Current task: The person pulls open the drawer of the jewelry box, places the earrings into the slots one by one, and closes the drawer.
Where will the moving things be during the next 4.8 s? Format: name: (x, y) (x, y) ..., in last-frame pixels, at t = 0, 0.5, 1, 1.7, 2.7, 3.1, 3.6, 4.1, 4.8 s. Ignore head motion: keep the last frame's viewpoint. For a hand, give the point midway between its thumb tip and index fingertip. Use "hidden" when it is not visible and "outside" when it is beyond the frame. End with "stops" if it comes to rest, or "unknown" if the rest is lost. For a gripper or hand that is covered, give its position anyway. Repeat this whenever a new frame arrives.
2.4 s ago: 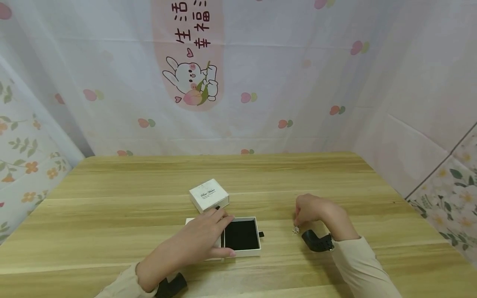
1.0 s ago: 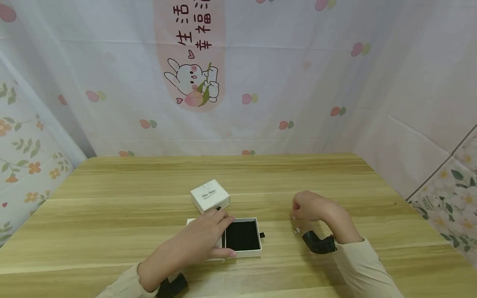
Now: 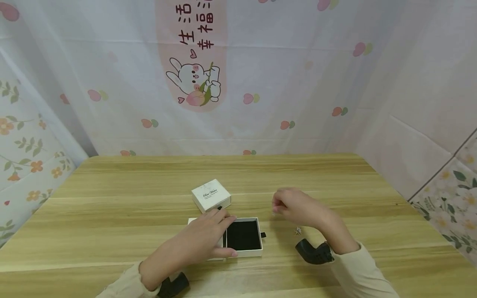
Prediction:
small silver star earring: (273, 214) (264, 216) (255, 219) (242, 227) (237, 230) stops
right hand: (277, 212) (268, 215) (261, 218) (247, 227) (241, 229) (243, 229) (244, 230) (241, 229) (242, 225)

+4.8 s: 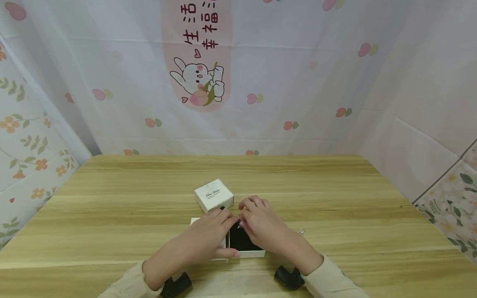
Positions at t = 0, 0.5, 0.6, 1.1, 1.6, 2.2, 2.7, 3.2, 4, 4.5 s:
right hand: (245, 225) (244, 226) (244, 226) (245, 228) (244, 227) (258, 219) (279, 223) (300, 228) (300, 227) (303, 226)

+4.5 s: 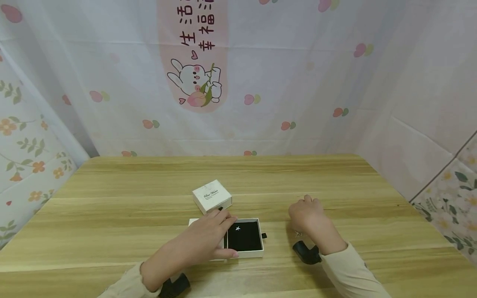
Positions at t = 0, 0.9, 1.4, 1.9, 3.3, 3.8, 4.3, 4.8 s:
small silver star earring: (297, 233) (297, 233) (296, 231) hidden (260, 220) (260, 221) (262, 230) (265, 240)
right hand: (301, 225) (299, 225) (296, 224) (283, 219) (264, 220) (265, 222) stops

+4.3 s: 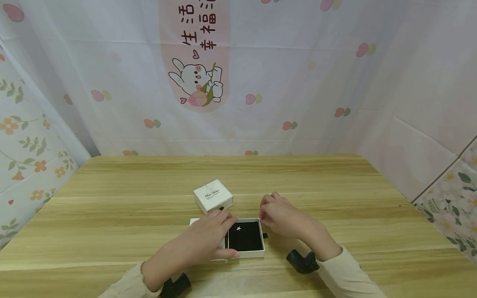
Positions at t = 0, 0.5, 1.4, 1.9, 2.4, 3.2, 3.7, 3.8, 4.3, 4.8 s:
small silver star earring: (263, 230) (266, 240) hidden hidden hidden (265, 229) (259, 222) (259, 222) (251, 228) (250, 231)
right hand: (266, 225) (268, 225) (273, 245) (275, 245) (275, 243) (272, 226) (265, 223) (263, 223) (257, 228) (255, 231)

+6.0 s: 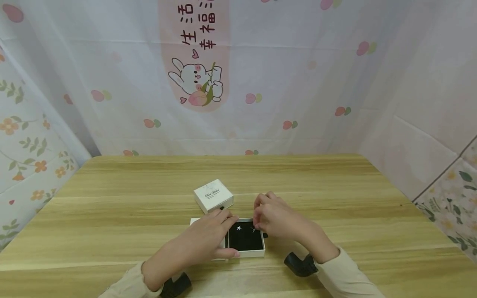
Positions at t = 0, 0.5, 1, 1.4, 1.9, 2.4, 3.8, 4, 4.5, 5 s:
right hand: (260, 229) (260, 232) (257, 228) (255, 227) (256, 228) (256, 229) (252, 232) (251, 236) stops

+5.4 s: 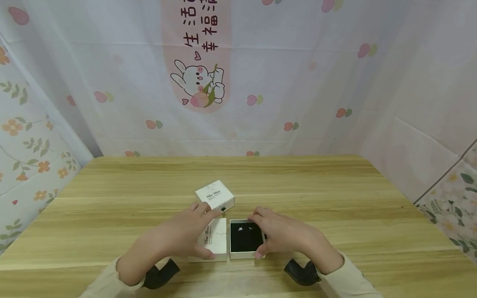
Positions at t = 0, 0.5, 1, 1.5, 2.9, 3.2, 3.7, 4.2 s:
white jewelry box drawer with black lining: (247, 238) (248, 238) (247, 238) (245, 238) (241, 238) (238, 238) stops
right hand: (254, 238) (253, 238) (253, 238) (252, 238) (246, 238) (243, 238) (240, 238) (237, 239)

